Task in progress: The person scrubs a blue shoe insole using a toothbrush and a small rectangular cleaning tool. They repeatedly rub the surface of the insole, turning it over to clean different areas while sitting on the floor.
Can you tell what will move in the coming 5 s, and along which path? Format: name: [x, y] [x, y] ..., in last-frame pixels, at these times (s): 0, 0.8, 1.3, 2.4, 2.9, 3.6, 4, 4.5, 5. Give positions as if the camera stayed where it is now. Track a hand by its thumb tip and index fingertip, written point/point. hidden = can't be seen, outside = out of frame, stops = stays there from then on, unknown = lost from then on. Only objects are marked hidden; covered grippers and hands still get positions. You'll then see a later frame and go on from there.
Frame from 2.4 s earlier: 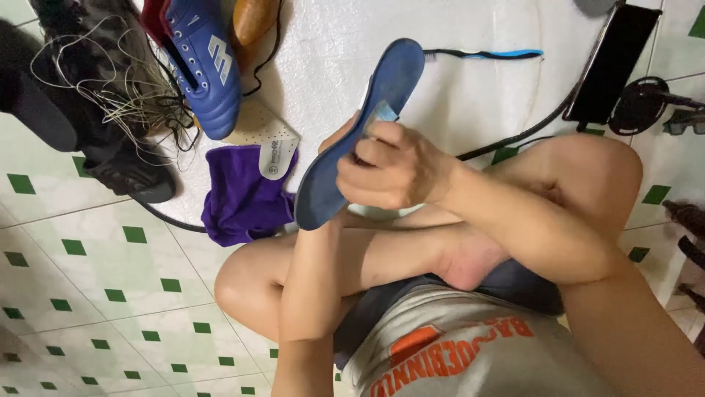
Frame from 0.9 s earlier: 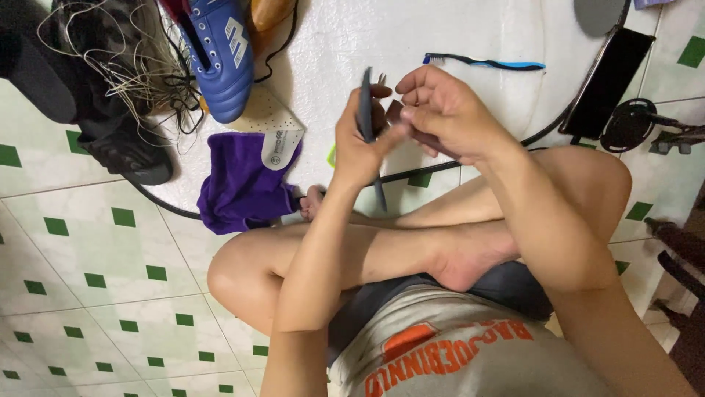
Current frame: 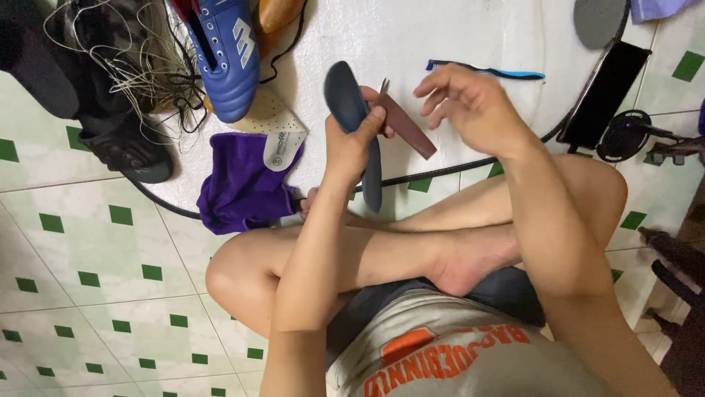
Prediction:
blue shoe insole: [361, 130] [372, 150] [366, 169] [359, 170] [359, 171] [365, 168] [363, 164] [359, 169] [358, 173]
sandpaper strip with blue-white backing: [405, 126] [423, 106] [385, 109] [399, 101] [403, 113] [387, 137] [425, 83] [408, 93] [395, 119]
left hand: [382, 109]/[379, 99] [402, 123]/[397, 123] [333, 100]/[416, 138] [352, 94]/[411, 135] [362, 100]/[413, 133] [376, 164]/[399, 119] [371, 165]/[407, 112] [371, 169]/[404, 120] [372, 174]/[401, 130]
right hand: [450, 105]/[420, 97] [422, 112]/[432, 104] [391, 115]/[383, 106] [400, 112]/[398, 103] [413, 111]/[398, 107] [390, 155]/[383, 143] [403, 96]/[402, 96] [401, 129]/[383, 118] [394, 144]/[373, 139]

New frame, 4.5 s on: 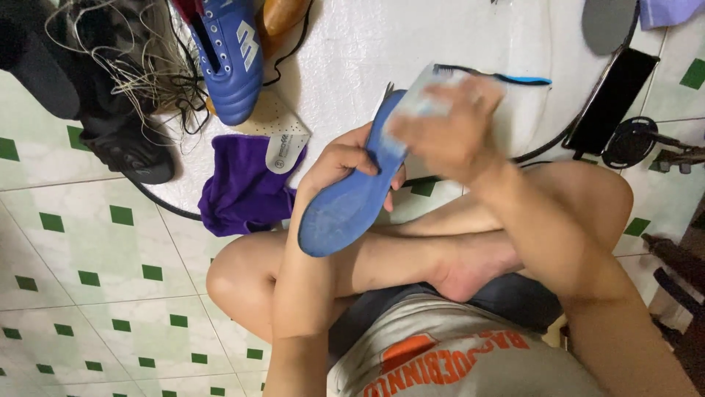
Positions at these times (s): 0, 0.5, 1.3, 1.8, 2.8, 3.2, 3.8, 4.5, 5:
blue shoe insole: [362, 176] [362, 181] [374, 171] [387, 155] [383, 152] [392, 150] [384, 146] stops
sandpaper strip with blue-white backing: [414, 101] [401, 128] [425, 82] [410, 120] [424, 77] [459, 52] [418, 91] [401, 140] [429, 82]
left hand: [374, 177]/[409, 128] [375, 182]/[406, 138] [389, 170]/[416, 136] [387, 187]/[411, 111] [381, 175]/[408, 105] [387, 176]/[410, 106] [380, 173]/[401, 99] [381, 177]/[403, 108] [381, 180]/[413, 122]
right hand: [407, 138]/[388, 126] [399, 153]/[378, 147] [422, 97]/[402, 107] [403, 151]/[395, 149] [414, 94]/[411, 93] [466, 60]/[445, 68] [412, 105]/[401, 97] [387, 163]/[384, 141] [418, 83]/[446, 74]

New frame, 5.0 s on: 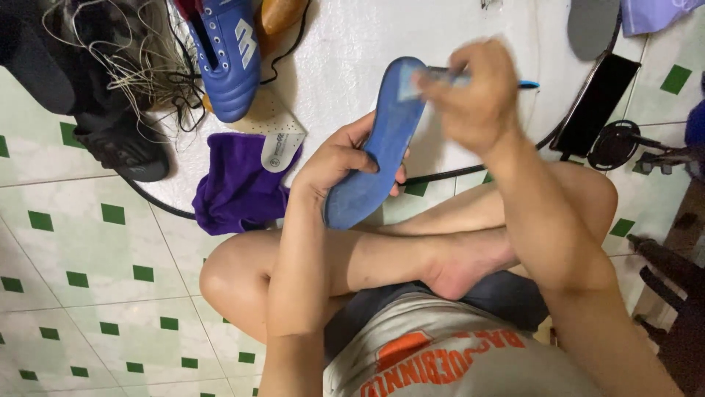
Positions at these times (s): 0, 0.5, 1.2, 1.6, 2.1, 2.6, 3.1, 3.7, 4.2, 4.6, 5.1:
blue shoe insole: [381, 146] [384, 148] [389, 151] [388, 156] [379, 155] [381, 156] [381, 161] [375, 169] [343, 199] [343, 195] [350, 186]
sandpaper strip with blue-white backing: [424, 81] [406, 101] [450, 63] [395, 93] [393, 82] [402, 70] [415, 59] [403, 99] [362, 188] [360, 194] [396, 132]
green-handled thread snips: hidden hidden [384, 93] hidden hidden hidden hidden hidden [378, 111] [380, 105] [380, 103]
left hand: [377, 175]/[409, 119] [380, 177]/[405, 102] [384, 178]/[407, 103] [402, 157]/[409, 96] [391, 154]/[381, 77] [392, 157]/[393, 78] [391, 162]/[395, 83] [370, 163]/[406, 100] [370, 126]/[407, 117] [369, 130]/[394, 140] [379, 115]/[406, 132]
right hand: [414, 81]/[440, 72] [405, 97]/[437, 90] [458, 67]/[447, 60] [393, 108]/[397, 93] [396, 93]/[386, 85] [410, 73]/[396, 66] [429, 68]/[414, 69] [412, 91]/[396, 97] [359, 207]/[363, 186] [357, 201]/[362, 187] [394, 121]/[391, 132]

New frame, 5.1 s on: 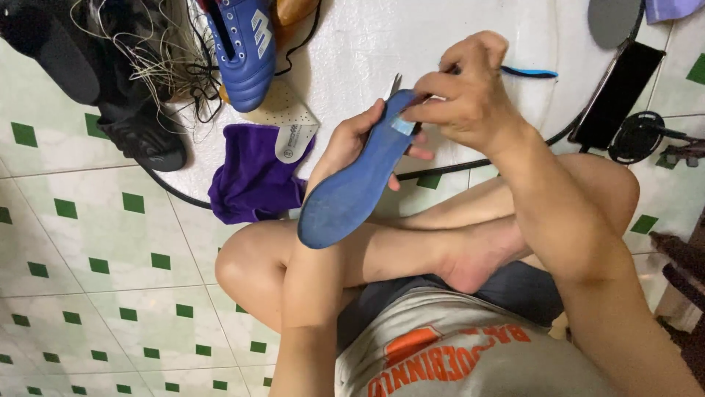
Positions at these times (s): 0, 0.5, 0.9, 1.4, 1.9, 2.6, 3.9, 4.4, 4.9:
blue shoe insole: [363, 172] [361, 173] [370, 167] [364, 167] [364, 164] [368, 157] [364, 148] [354, 147] [353, 144]
sandpaper strip with blue-white backing: [410, 118] [385, 149] [431, 90] [403, 116] [388, 126] [410, 92] [451, 110] stops
blue and black toothbrush: [507, 71] [507, 71] [507, 71] [507, 71] [507, 71] [507, 71] [496, 65] [422, 97] [428, 97]
green-handled thread snips: [394, 87] [395, 87] [394, 85] [399, 78] [401, 74] hidden hidden [400, 75] [398, 79]
left hand: [393, 100]/[421, 117] [391, 99]/[418, 120] [385, 99]/[425, 114] [376, 95]/[418, 105] [369, 89]/[411, 116] [379, 87]/[414, 113] [363, 83]/[407, 101] [360, 81]/[401, 107] [351, 79]/[391, 104]
right hand: [409, 103]/[405, 117] [404, 128]/[408, 136] [463, 50]/[428, 91] [411, 98]/[417, 111] [394, 135]/[381, 117] [441, 75]/[422, 68] [495, 71]/[501, 65] [431, 102]/[433, 100] [431, 103]/[439, 97]

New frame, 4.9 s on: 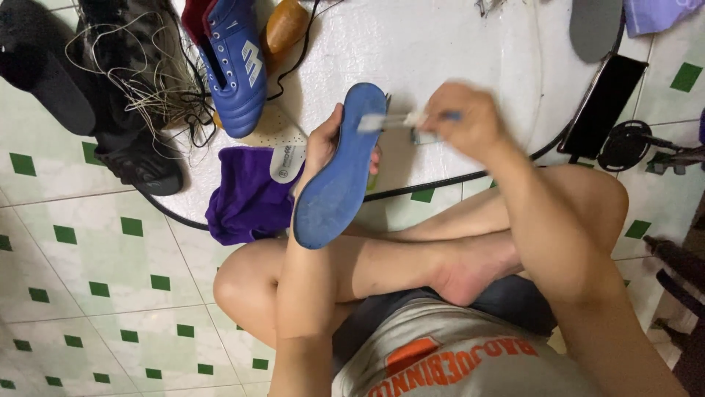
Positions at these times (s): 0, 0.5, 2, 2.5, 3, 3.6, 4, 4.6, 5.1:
blue shoe insole: [345, 167] [350, 167] [350, 170] [348, 168] [350, 168] [350, 168] [352, 167] [360, 180] [359, 175]
blue and black toothbrush: [416, 119] [430, 87] [406, 142] [443, 90] [388, 154] [424, 88] [445, 60] [437, 70] [437, 70]
green-handled thread snips: [387, 104] hidden hidden [376, 165] hidden hidden hidden [390, 109] [390, 107]
left hand: [340, 105]/[380, 127] [346, 106]/[390, 135] [359, 109]/[382, 137] [350, 110]/[387, 121] [361, 106]/[384, 135] [356, 111]/[393, 125] [352, 110]/[400, 121] [387, 128]/[413, 142] [382, 125]/[404, 150]
right hand: [420, 123]/[428, 118] [430, 92]/[443, 90] [423, 125]/[417, 145] [443, 93]/[461, 90] [406, 136]/[401, 152] [435, 86]/[444, 97] [451, 73]/[464, 69] [401, 113]/[401, 119] [456, 95]/[417, 91]

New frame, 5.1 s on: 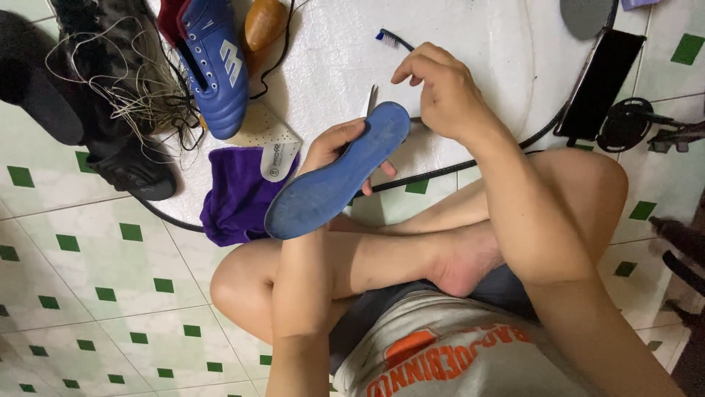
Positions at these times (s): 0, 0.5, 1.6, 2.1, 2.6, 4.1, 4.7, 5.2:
blue shoe insole: [344, 173] [344, 173] [349, 173] [341, 159] [370, 211] [342, 163] [339, 153] [329, 165]
sandpaper strip with blue-white backing: [428, 124] [428, 124] [428, 124] [428, 124] [412, 135] [355, 68] [406, 62] [353, 117]
green-handled thread snips: [370, 101] [371, 101] [370, 100] [374, 117] [392, 142] hidden hidden hidden
left hand: [363, 121]/[388, 145] [363, 132]/[387, 126] [365, 122]/[385, 144] [334, 114]/[358, 102] [374, 200]/[385, 163] [310, 108]/[381, 131] [316, 93]/[381, 117] [322, 100]/[373, 120]
right hand: [439, 85]/[398, 84] [389, 88]/[389, 100] [417, 64]/[425, 93] [437, 62]/[437, 105] [435, 123]/[415, 124] [332, 78]/[344, 100] [435, 97]/[436, 77] [363, 141]/[356, 134]

